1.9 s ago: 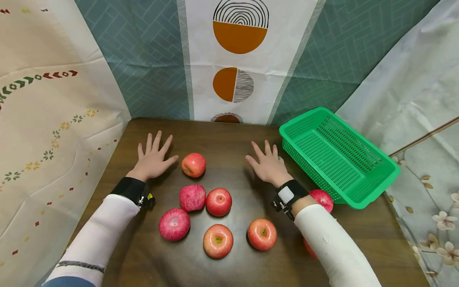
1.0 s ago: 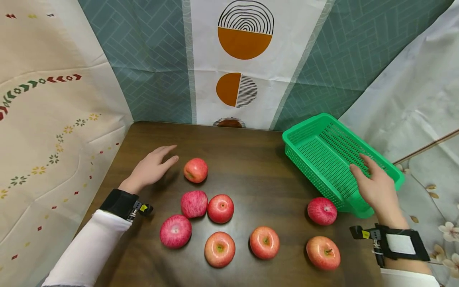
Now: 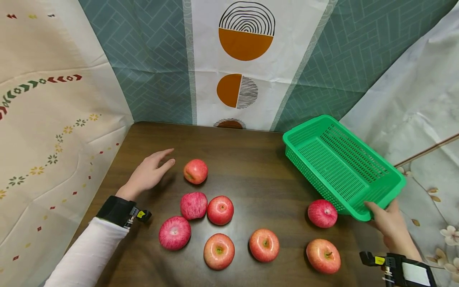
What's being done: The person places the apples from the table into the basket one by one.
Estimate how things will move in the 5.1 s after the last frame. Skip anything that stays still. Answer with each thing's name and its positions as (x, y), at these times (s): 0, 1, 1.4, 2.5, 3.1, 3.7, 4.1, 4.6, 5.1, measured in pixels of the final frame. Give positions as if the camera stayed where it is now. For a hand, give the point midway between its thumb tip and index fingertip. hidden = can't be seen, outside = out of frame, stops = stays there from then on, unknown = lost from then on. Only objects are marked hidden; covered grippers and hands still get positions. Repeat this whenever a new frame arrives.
green plastic basket: (344, 167) (329, 166) (307, 160) (268, 155) (264, 154) stops
left hand: (170, 155) (172, 156) (175, 152) (208, 144) (213, 148) stops
right hand: (372, 196) (367, 191) (352, 175) (313, 162) stops

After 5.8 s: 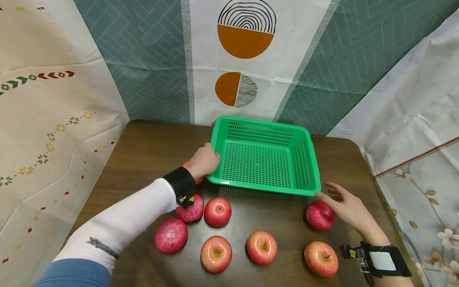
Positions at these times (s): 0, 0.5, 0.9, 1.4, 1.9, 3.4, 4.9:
deep red apple: (321, 215) (321, 215) (321, 215) (319, 214) (320, 215) (332, 163) (290, 148)
right hand: (321, 189) (311, 209) (309, 214) (309, 217) (310, 216) (327, 161) (284, 151)

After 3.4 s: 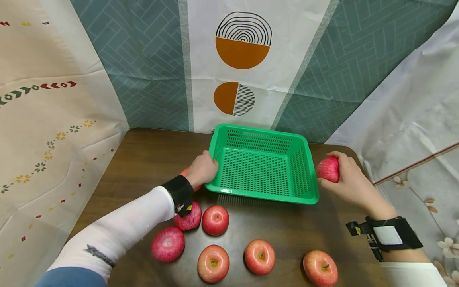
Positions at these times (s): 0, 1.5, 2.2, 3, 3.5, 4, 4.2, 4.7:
deep red apple: (328, 170) (287, 155) (282, 158) (280, 158) (280, 158) (281, 158) stops
right hand: (324, 168) (281, 158) (277, 161) (274, 159) (275, 157) (274, 155) (274, 156) (279, 159)

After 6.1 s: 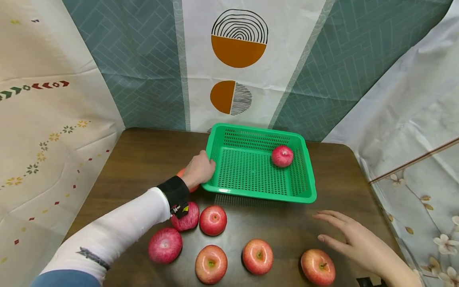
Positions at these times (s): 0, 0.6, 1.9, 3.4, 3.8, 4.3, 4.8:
red-yellow apple: (318, 267) (318, 267) (316, 267) (312, 244) (303, 225) (293, 189) (287, 178)
right hand: (312, 227) (308, 255) (299, 269) (300, 248) (293, 229) (283, 189) (279, 175)

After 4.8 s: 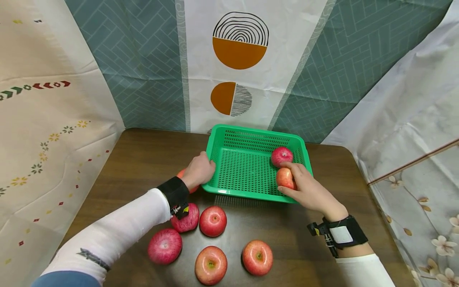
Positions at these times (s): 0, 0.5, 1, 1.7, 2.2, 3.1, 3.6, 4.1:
right hand: (279, 176) (278, 177) (274, 180) (273, 185) stops

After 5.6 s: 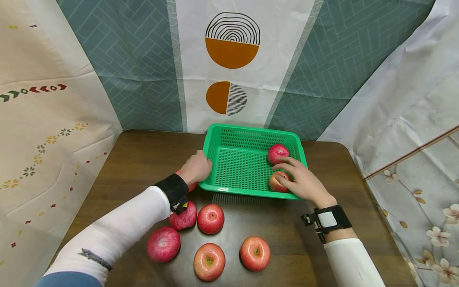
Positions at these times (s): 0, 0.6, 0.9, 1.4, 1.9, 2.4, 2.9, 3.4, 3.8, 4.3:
right hand: (273, 175) (276, 179) (276, 187) (273, 204) (271, 216) (265, 226) (256, 240) (248, 249) (246, 253) (242, 259)

